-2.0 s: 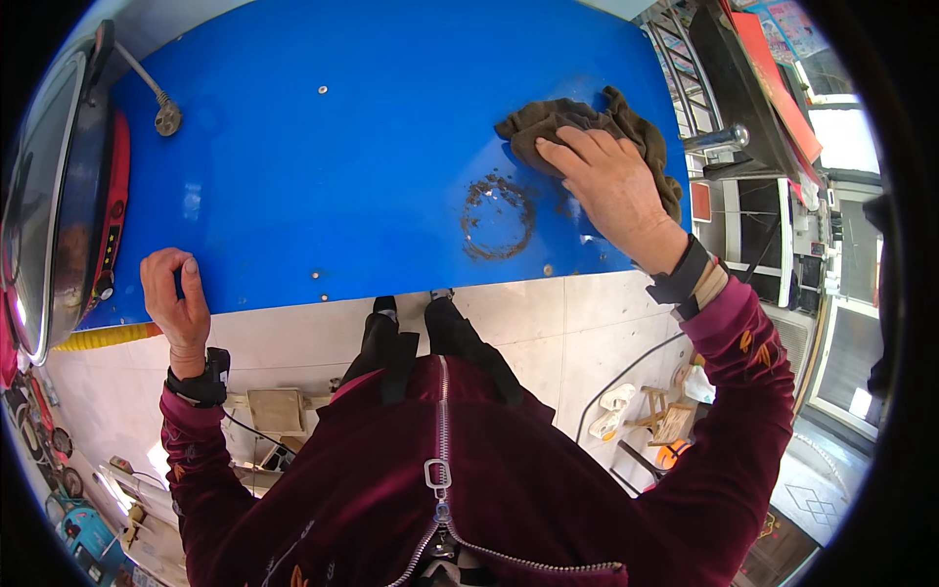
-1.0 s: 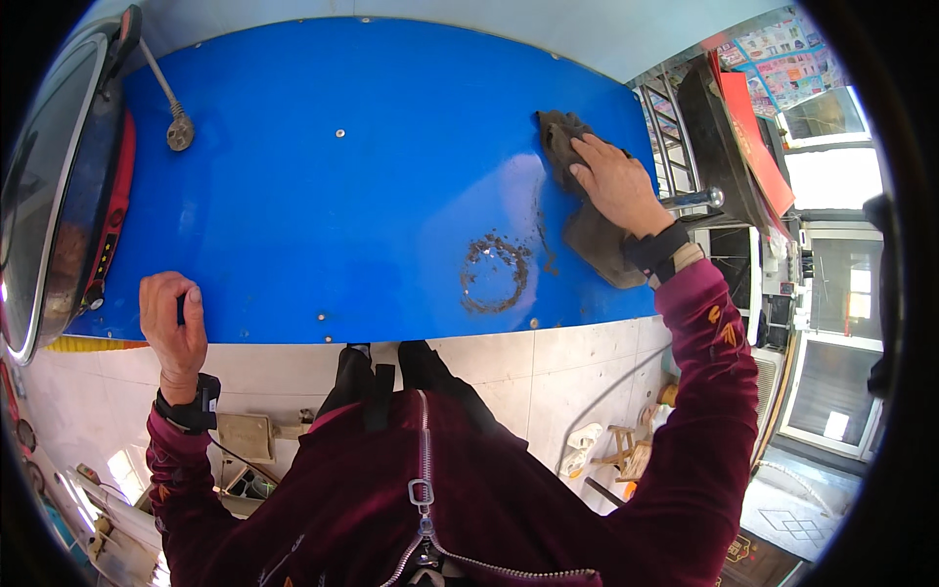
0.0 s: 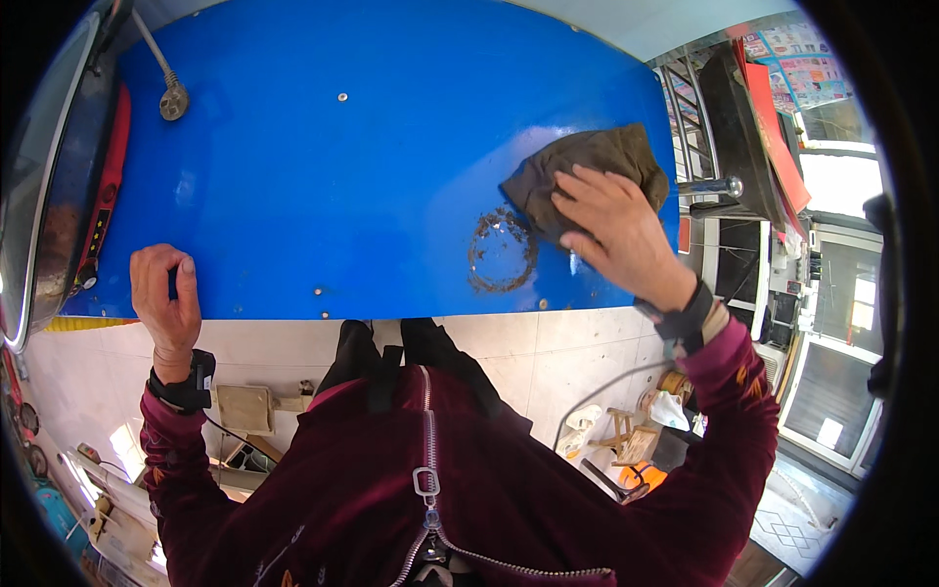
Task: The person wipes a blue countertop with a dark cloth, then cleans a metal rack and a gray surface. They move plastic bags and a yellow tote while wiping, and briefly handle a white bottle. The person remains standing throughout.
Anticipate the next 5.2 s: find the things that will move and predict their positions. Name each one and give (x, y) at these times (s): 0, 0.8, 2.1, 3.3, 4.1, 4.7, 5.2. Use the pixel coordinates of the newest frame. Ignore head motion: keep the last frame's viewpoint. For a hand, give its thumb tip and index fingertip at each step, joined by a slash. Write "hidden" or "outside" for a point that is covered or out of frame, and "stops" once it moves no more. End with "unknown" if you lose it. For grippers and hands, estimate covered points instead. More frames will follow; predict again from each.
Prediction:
dark olive cloth: (584, 176) (606, 176) (627, 230) (675, 233) (620, 127) (597, 144) (593, 183)
left hand: (182, 257)/(181, 263) (180, 254)/(177, 259) (459, 287)/(463, 276) (451, 287)/(457, 274) (454, 292)/(457, 278) (458, 291)/(461, 277) (489, 309)/(470, 261)
right hand: (574, 230)/(565, 197) (598, 205)/(590, 162) (628, 273)/(600, 271) (728, 218)/(720, 182) (609, 168)/(593, 134) (588, 193)/(580, 159) (596, 245)/(575, 222)

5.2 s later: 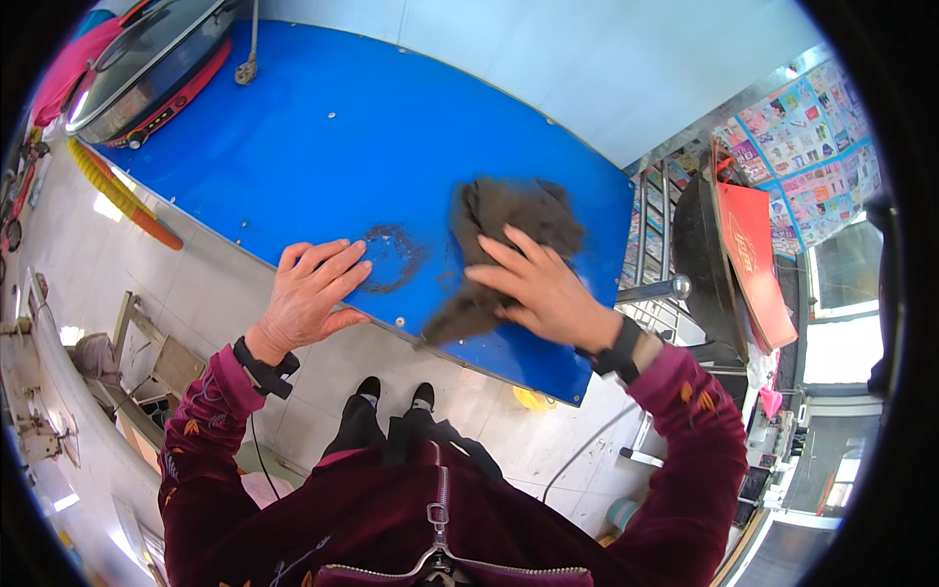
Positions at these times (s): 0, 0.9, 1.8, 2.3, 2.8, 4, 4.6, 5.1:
dark olive cloth: (506, 242) (522, 207) (450, 177) (450, 183) (446, 173) (446, 180) (446, 171) (440, 165)
right hand: (499, 310)/(473, 270) (596, 223)/(592, 206) (455, 241)/(471, 211) (461, 234)/(482, 207) (456, 224)/(481, 196) (488, 305)/(467, 273) (460, 258)/(465, 240) (460, 237)/(457, 229)

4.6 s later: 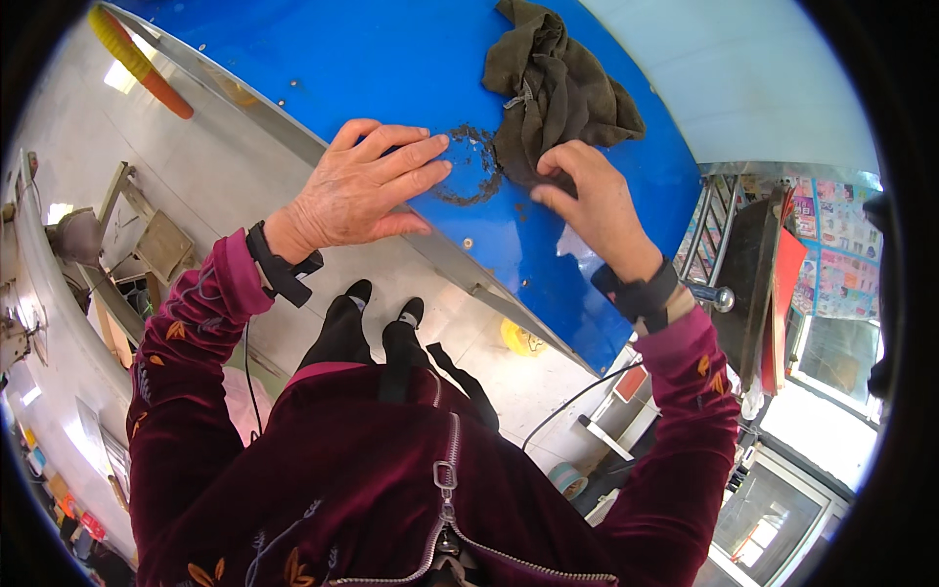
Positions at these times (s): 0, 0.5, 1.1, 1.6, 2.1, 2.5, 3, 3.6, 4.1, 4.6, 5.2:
dark olive cloth: (555, 95) (551, 86) (566, 103) (595, 121) (562, 112) (559, 112) (593, 65) (600, 103) (618, 164) (618, 196) (588, 194)
right hand: (539, 190)/(551, 174) (548, 169)/(548, 160) (556, 185)/(558, 175) (628, 228)/(629, 217) (539, 197)/(540, 188) (537, 209)/(540, 203) (609, 131)/(613, 124) (626, 185)/(628, 177) (618, 283)/(622, 275) (612, 306)/(616, 298) (524, 281)/(531, 274)

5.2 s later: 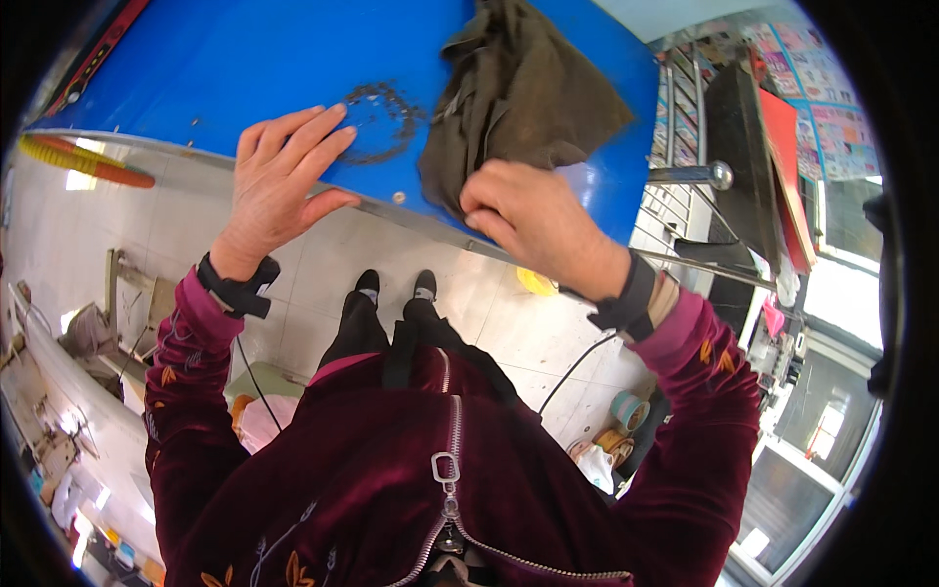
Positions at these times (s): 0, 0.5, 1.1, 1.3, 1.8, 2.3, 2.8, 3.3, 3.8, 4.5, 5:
dark olive cloth: (514, 103) (538, 77) (562, 104) (563, 106) (523, 49) outside (416, 8) (416, 9) (430, 14) (503, 59) (480, 43)
right hand: (479, 216)/(484, 207) (621, 152)/(624, 144) (584, 235)/(589, 226) (587, 229)/(591, 220) (597, 68)/(597, 57) (437, 39)/(435, 15) (511, 111)/(479, 91) (516, 84)/(497, 58) (583, 88)/(560, 63) (576, 258)/(557, 223) (484, 194)/(448, 157)

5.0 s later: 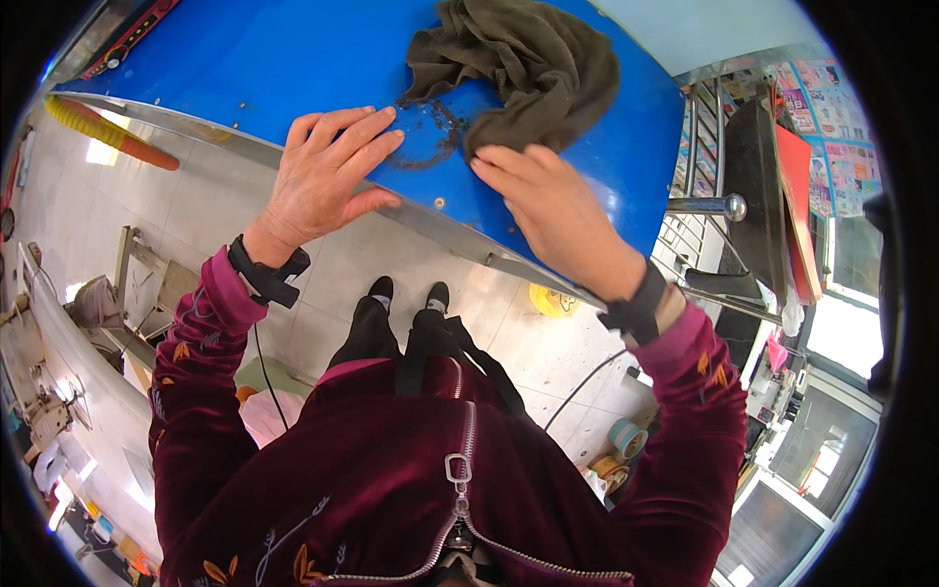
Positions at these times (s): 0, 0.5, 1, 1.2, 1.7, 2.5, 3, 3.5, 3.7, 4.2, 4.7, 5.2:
dark olive cloth: (525, 66) (515, 64) (547, 103) (547, 93) (573, 89) (477, 43) (414, 70) outside outside (300, 79) (189, 119) (183, 267)
left hand: (388, 202)/(396, 135) (385, 200)/(394, 136) (381, 199)/(388, 132) (382, 199)/(386, 131) (383, 200)/(381, 132) (389, 206)/(389, 142) (385, 210)/(391, 147) (346, 190)/(349, 136) (351, 190)/(351, 133) (356, 195)/(354, 166) (249, 217)/(246, 178) (136, 310)/(148, 258)
right hand: (516, 209)/(486, 171) (484, 190)/(461, 142) (597, 295)/(615, 247) (634, 226)/(650, 192) (577, 226)/(589, 178) (477, 20)/(499, 4) (433, 82)/(428, 47) outside outside (336, 113)/(295, 78) (198, 128)/(185, 108) (208, 236)/(221, 212)

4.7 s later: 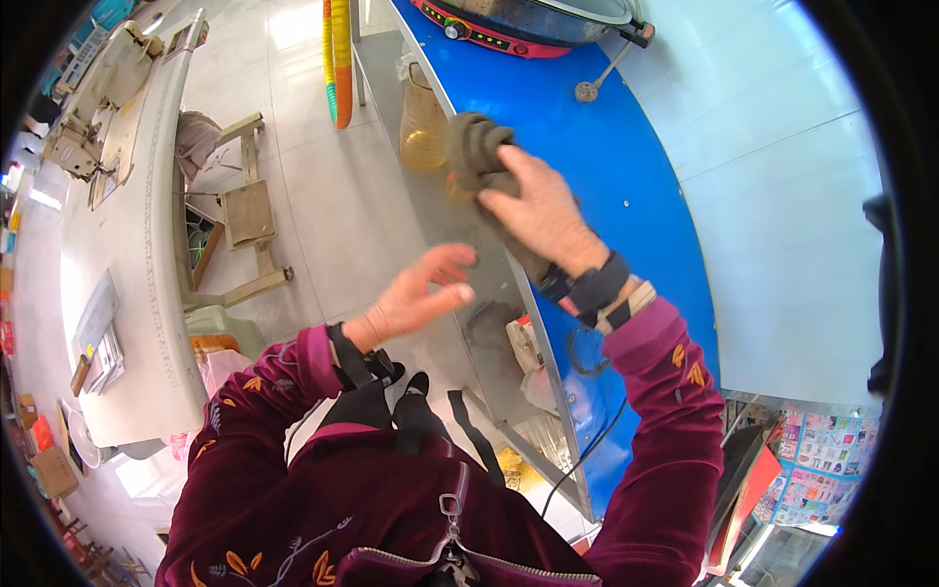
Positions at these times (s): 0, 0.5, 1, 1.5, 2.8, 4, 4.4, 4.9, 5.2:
dark olive cloth: (491, 183) (390, 274) (462, 255) (451, 228) (447, 234) (509, 290) (476, 255) (508, 292) (526, 325)
left hand: (460, 294)/(473, 261) (307, 246)/(357, 224) (402, 294)/(418, 270) (409, 253)/(425, 233) (404, 262)/(426, 248) (438, 302)/(472, 282) (424, 267)/(440, 241) (476, 322)/(492, 300) (504, 356)/(524, 330)
right hand: (492, 199)/(495, 171) (458, 296)/(445, 269) (589, 200)/(597, 166) (529, 171)/(509, 143) (532, 208)/(503, 177) (590, 327)/(586, 283) (579, 240)/(567, 199) (601, 338)/(607, 305) (608, 369)/(613, 349)

